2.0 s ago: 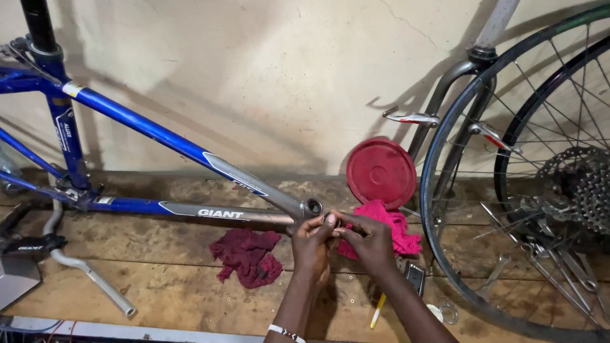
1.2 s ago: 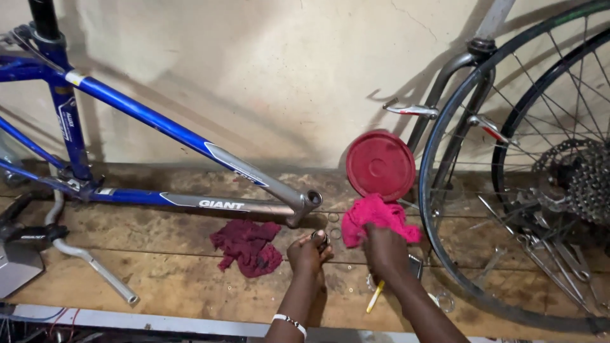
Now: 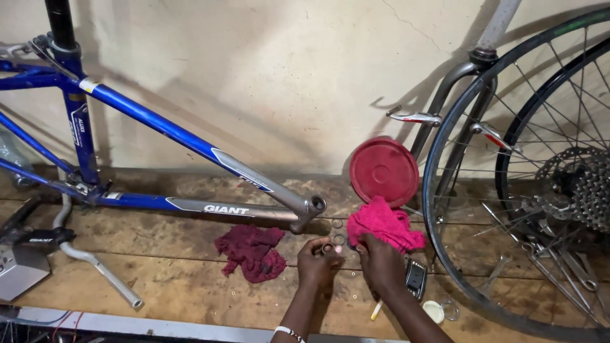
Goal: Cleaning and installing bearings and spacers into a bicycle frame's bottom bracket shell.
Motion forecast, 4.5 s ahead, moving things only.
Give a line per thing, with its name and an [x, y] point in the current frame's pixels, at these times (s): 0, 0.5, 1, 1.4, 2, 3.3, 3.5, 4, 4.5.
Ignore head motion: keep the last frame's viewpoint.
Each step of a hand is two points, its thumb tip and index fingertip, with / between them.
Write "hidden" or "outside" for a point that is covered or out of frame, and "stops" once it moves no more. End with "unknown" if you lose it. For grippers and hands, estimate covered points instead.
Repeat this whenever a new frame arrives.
bright pink rag: [384, 226] [376, 216] [384, 225] [378, 222] [376, 230] stops
dark metal sleeve spacer: [326, 250] [328, 253] [323, 250] [321, 250] [318, 234] hidden hidden hidden hidden
black bearing cup: hidden [353, 242] [353, 242] [353, 242] [346, 240] [338, 233] [337, 234] [337, 240] [333, 246]
left hand: [341, 255]/[330, 241] [340, 257]/[333, 245] [334, 251]/[326, 244] [329, 252]/[327, 238] [320, 240]/[326, 229] [334, 232]/[331, 229] [333, 232]/[330, 228] [335, 236]/[331, 231] [328, 239]/[328, 236]
right hand: [360, 248]/[360, 239] [398, 213]/[399, 215] [351, 249]/[349, 233] [368, 231]/[367, 231] [352, 246]/[353, 248] [346, 233]/[345, 234] [344, 232]/[344, 232] [342, 235]/[345, 236] [339, 239]/[343, 242]

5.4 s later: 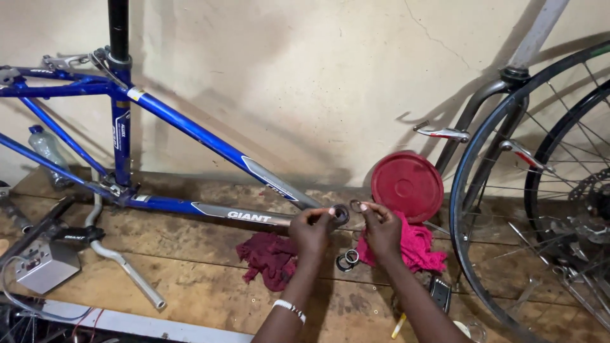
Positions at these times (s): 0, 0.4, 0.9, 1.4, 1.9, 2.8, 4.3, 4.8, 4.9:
dark bearing ring: [356, 206] [348, 212] [339, 213] [338, 213] [336, 214] [333, 219] hidden hidden hidden
thin metal spacer ring: [359, 234] [359, 234] [359, 234] [359, 234] [359, 234] [359, 234] [350, 227] [351, 224] [357, 234]
left hand: [330, 211]/[326, 209] [337, 210]/[336, 209] [332, 211]/[333, 206] [339, 218]/[335, 205] [346, 222]/[335, 207] [342, 226]/[331, 208] [344, 223]/[341, 220] [339, 229]/[337, 227] [333, 230]/[336, 233]
right hand: [363, 207]/[363, 203] [356, 210]/[357, 205] [343, 217]/[341, 211] [349, 212]/[348, 201] [343, 210]/[345, 204] [369, 248]/[367, 236] [355, 223]/[356, 222] [358, 220]/[359, 220] [362, 229]/[363, 230]

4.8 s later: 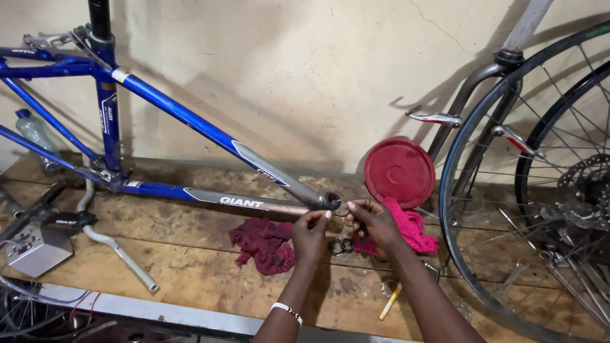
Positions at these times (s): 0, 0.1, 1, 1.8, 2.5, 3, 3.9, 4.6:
bright pink rag: [405, 228] [405, 228] [387, 220] [393, 215] [404, 222] stops
dark bearing ring: hidden hidden [333, 251] [326, 249] [323, 253] [318, 255] [322, 202] [332, 195]
thin metal spacer ring: [340, 210] [346, 220] [350, 222] [350, 222] [350, 222] hidden hidden hidden
left hand: [329, 215]/[327, 213] [323, 216]/[326, 219] [348, 251]/[343, 244] [338, 255]/[329, 242] [332, 254]/[330, 245] [285, 231]/[316, 223] [331, 206]/[315, 197] [337, 204]/[331, 188]
right hand: [348, 206]/[349, 206] [352, 215]/[353, 216] [385, 226]/[386, 221] [418, 222]/[416, 214] [359, 235]/[359, 231] [348, 244]/[353, 245] [351, 195]/[348, 195] [337, 190]/[338, 188]

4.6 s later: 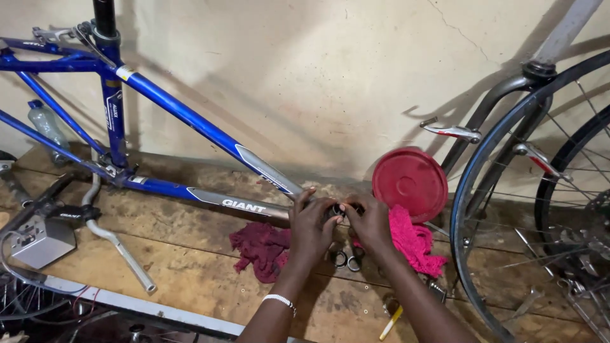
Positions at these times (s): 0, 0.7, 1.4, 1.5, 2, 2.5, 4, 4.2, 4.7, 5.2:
black bearing cup: [354, 264] [354, 264] [354, 264] [354, 264] [354, 264] [354, 264] [354, 264] [354, 264] [354, 264] [335, 271]
dark bearing ring: [336, 209] hidden hidden hidden [341, 212] [337, 211] [354, 201] [353, 204] [344, 214] hidden
left hand: [342, 219]/[336, 202] [338, 208]/[335, 207] [336, 202]/[336, 200] [337, 204]/[337, 201] [334, 204]/[336, 203] [342, 224]/[336, 198] [352, 203]/[349, 190] [351, 203]/[348, 191] [337, 209]/[335, 203] [322, 224]/[322, 220]
right hand: [342, 204]/[344, 201] [342, 206]/[344, 203] [342, 210]/[343, 204] [342, 210]/[344, 204] [348, 210]/[352, 207] [344, 205]/[345, 199] [359, 201]/[362, 188] [358, 203]/[361, 195] [353, 209]/[352, 208] [345, 271]/[339, 261]

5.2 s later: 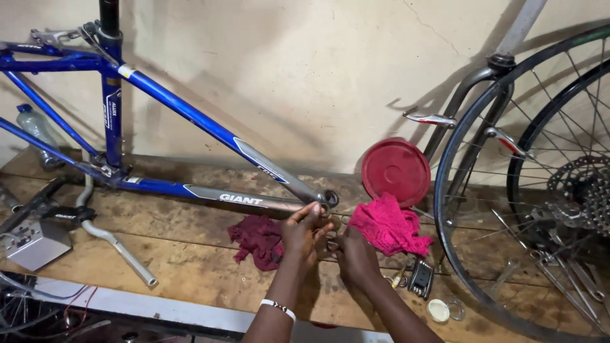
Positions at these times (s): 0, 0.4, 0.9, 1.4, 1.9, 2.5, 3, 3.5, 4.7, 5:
black bearing cup: [334, 246] [334, 217] [344, 210] [342, 207] [344, 208] [335, 227] [330, 236] [338, 217] [346, 203] [349, 208]
left hand: [319, 207]/[318, 204] [328, 216]/[323, 206] [342, 215]/[337, 203] [337, 209]/[335, 204] [339, 204]/[336, 203] [329, 221]/[327, 218] [325, 230]/[324, 224] [332, 217]/[334, 208] [343, 205]/[339, 199] [348, 211]/[341, 206]
right hand: [341, 250]/[336, 242] [340, 227]/[341, 219] [346, 215]/[352, 205] [341, 214]/[348, 199] [341, 214]/[349, 198] [349, 227]/[351, 221] [340, 234]/[341, 224] [349, 217]/[352, 210] [348, 202]/[350, 196] [350, 203]/[350, 197]

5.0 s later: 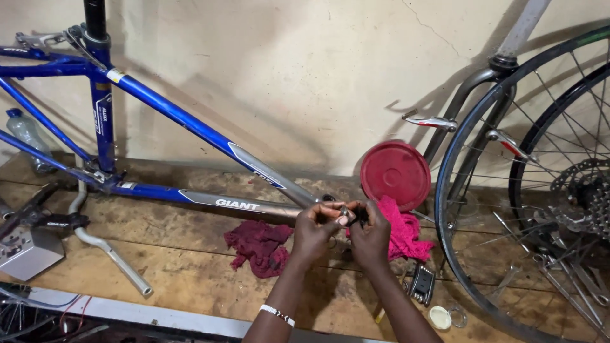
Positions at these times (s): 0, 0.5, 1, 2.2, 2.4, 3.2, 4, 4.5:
black bearing cup: [348, 215] [353, 214] [358, 224] [351, 218] [352, 219] [343, 220] stops
left hand: [347, 219]/[339, 214] [345, 210]/[337, 210] [337, 205]/[336, 207] [330, 196]/[337, 198] [333, 198]/[339, 197] [330, 198]/[336, 204] [332, 195]/[333, 192] [323, 201]/[326, 193]
right hand: [349, 211]/[349, 205] [346, 213]/[347, 206] [338, 221]/[344, 194] [343, 210]/[339, 191] [345, 218]/[337, 190] [334, 215]/[332, 202] [337, 216]/[333, 202] [330, 212]/[331, 205]

